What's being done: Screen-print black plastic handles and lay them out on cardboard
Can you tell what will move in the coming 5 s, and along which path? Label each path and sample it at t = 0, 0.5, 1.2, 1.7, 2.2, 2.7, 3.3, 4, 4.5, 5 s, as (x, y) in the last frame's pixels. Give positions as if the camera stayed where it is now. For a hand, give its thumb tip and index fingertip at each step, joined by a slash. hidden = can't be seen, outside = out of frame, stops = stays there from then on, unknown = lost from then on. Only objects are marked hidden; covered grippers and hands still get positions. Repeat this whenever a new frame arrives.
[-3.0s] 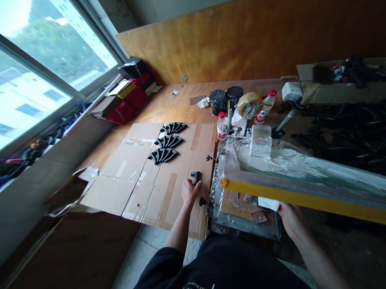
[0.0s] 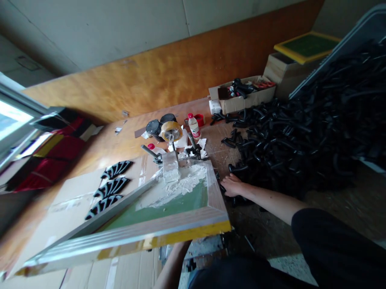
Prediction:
aluminium screen-printing frame with yellow edge: (160, 205) (160, 205) (158, 206) (177, 236) (187, 220) (184, 223) (141, 239) (135, 227) (135, 227) (144, 233)
small ink-covered squeegee: (171, 168) (171, 168) (171, 168) (171, 168) (167, 227) (160, 252) (124, 206) stops
black plastic handle: hidden (234, 198) (173, 230) hidden hidden hidden (159, 248) (137, 256) (125, 260) (125, 260)
black plastic handle: hidden hidden hidden hidden hidden hidden hidden (218, 211) (185, 224) (182, 218)
roll of tan packing tape: (171, 132) (171, 132) (171, 132) (164, 130) (156, 141) (156, 141) (154, 142) (155, 144) stops
right hand: (225, 191)/(222, 185) (237, 199)/(231, 201) (191, 221)/(186, 220) unknown

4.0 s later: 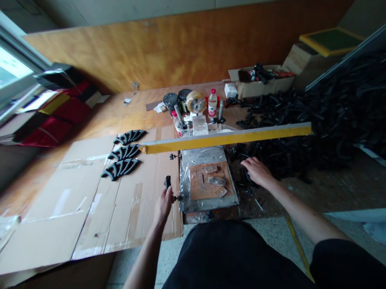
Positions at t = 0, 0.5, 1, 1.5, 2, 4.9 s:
aluminium screen-printing frame with yellow edge: (217, 136) (217, 136) (222, 146) (214, 175) stops
small ink-covered squeegee: (200, 125) (200, 125) (200, 125) (200, 125) (208, 186) (201, 151)
black plastic handle: (177, 192) (160, 200) stops
black plastic handle: (246, 167) (213, 177) (207, 176) hidden hidden (150, 205)
right hand: (248, 172)/(240, 169) (217, 172)/(214, 173) (208, 176)/(209, 174) (210, 152)/(207, 139) (218, 183)/(215, 186) (238, 147)/(234, 145)

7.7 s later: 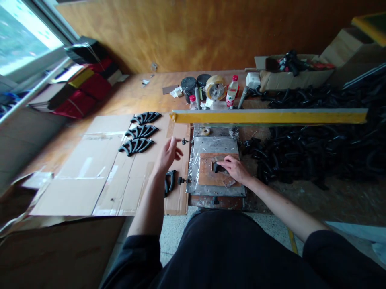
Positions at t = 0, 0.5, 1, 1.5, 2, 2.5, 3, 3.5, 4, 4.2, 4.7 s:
aluminium screen-printing frame with yellow edge: (256, 116) (229, 164) (225, 163) (226, 163) (242, 142) (253, 119) (253, 119) (256, 120) (227, 164) stops
small ink-covered squeegee: (218, 106) (218, 106) (222, 170) (223, 171) (223, 108) (223, 108) (223, 108) (223, 108) (220, 143) (218, 163) (222, 174)
black plastic handle: (174, 182) (159, 186) stops
black plastic handle: (220, 166) hidden hidden hidden (222, 165) (198, 175) (152, 190) stops
black plastic handle: hidden hidden hidden hidden hidden hidden (260, 158) (219, 164) hidden hidden hidden
left hand: (173, 140)/(180, 145) (197, 167)/(197, 162) (200, 173)/(198, 166) (200, 172)/(198, 166) (183, 133)/(194, 133) (200, 174)/(207, 178) (159, 186)/(159, 196) (179, 122)/(198, 126) (201, 173)/(197, 165) stops
right hand: (225, 165)/(219, 163) (252, 143)/(248, 143) (225, 168)/(221, 171) (223, 169)/(218, 168) (249, 135)/(246, 138) (214, 173)/(216, 175) (263, 161)/(257, 156) (227, 168)/(220, 164) (224, 148)/(223, 139) (223, 163)/(218, 164) (226, 171)/(219, 172)

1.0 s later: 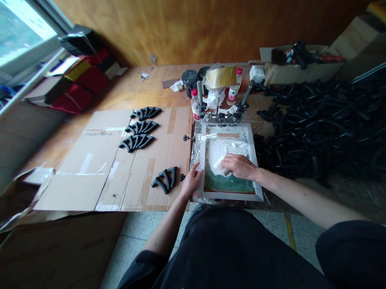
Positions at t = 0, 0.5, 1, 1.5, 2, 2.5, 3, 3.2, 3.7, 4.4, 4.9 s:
aluminium screen-printing frame with yellow edge: (228, 161) (229, 161) (248, 140) (261, 115) (261, 115) (263, 117) (230, 162) (229, 161) (229, 162) (265, 113) (234, 114)
small ink-covered squeegee: (225, 168) (226, 169) (227, 103) (227, 103) (227, 103) (227, 103) (223, 141) (221, 161) (225, 172) (226, 103) (226, 103)
black plastic handle: hidden hidden (226, 163) (201, 173) (154, 187) stops
black plastic handle: hidden hidden hidden hidden (263, 156) (222, 161) hidden hidden hidden (225, 162) (184, 181)
left hand: (202, 171)/(199, 164) (202, 170)/(200, 164) (185, 130)/(197, 130) (203, 172)/(210, 176) (161, 183)/(161, 193) (182, 118)/(201, 122) (203, 170)/(199, 162) (202, 170)/(200, 163) (203, 170)/(200, 164) (186, 123)/(198, 122) (178, 179)/(185, 182)
right hand: (228, 166)/(224, 169) (226, 167)/(220, 166) (253, 132)/(249, 135) (217, 171)/(219, 172) (266, 159)/(260, 154) (230, 165)/(222, 161) (227, 145)/(226, 136) (226, 161)/(221, 162) (229, 169)/(221, 170) (238, 151)/(241, 152) (210, 173)/(211, 174)

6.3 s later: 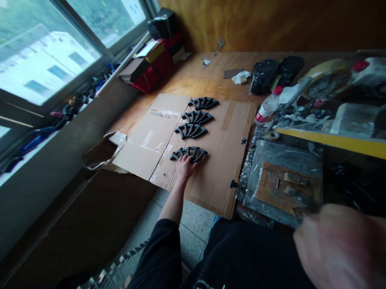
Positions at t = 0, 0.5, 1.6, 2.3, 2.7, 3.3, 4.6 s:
aluminium screen-printing frame with yellow edge: (335, 138) (335, 138) (335, 138) (305, 189) (295, 185) (294, 186) (343, 142)
small ink-covered squeegee: (356, 120) (356, 120) (356, 120) (356, 120) (307, 187) (307, 196) (315, 115)
black plastic handle: (202, 154) (197, 147) (206, 151) stops
black plastic handle: (197, 153) (193, 145) (202, 150) stops
black plastic handle: (191, 153) (188, 144) (197, 150) stops
black plastic handle: (184, 153) (183, 143) (192, 151) stops
black plastic handle: (176, 157) (175, 147) (185, 154) stops
roll of tan packing tape: (329, 80) (329, 80) (329, 80) (360, 71) (377, 78) stops
left hand: (197, 164)/(191, 157) (194, 154)/(187, 146) (287, 156)/(280, 152) (280, 192)/(269, 177) (270, 188)/(262, 175) (273, 188)/(263, 175) unknown

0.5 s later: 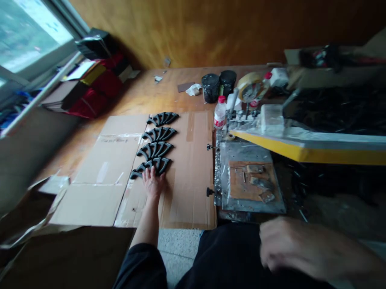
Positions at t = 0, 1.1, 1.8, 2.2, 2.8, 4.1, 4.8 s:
aluminium screen-printing frame with yellow edge: (308, 144) (308, 144) (266, 176) (259, 174) (258, 174) (275, 130) (274, 167)
small ink-covered squeegee: (272, 120) (272, 120) (272, 120) (261, 174) (264, 181) (252, 114) (252, 114)
black plastic handle: (165, 165) (174, 168) stops
black plastic handle: (159, 165) (168, 169) stops
black plastic handle: (153, 165) (162, 170) stops
black plastic handle: (147, 167) (156, 173) stops
black plastic handle: (138, 173) (149, 179) stops
black plastic handle: hidden (278, 183) hidden hidden hidden hidden (245, 211)
roll of tan packing tape: (250, 88) (250, 88) (263, 81) (271, 86) (271, 86) (271, 86) (273, 82)
left hand: (164, 174)/(153, 168) (235, 156)/(231, 153) (243, 186)/(234, 175) (237, 184)/(230, 174) (239, 184)/(230, 174) unknown

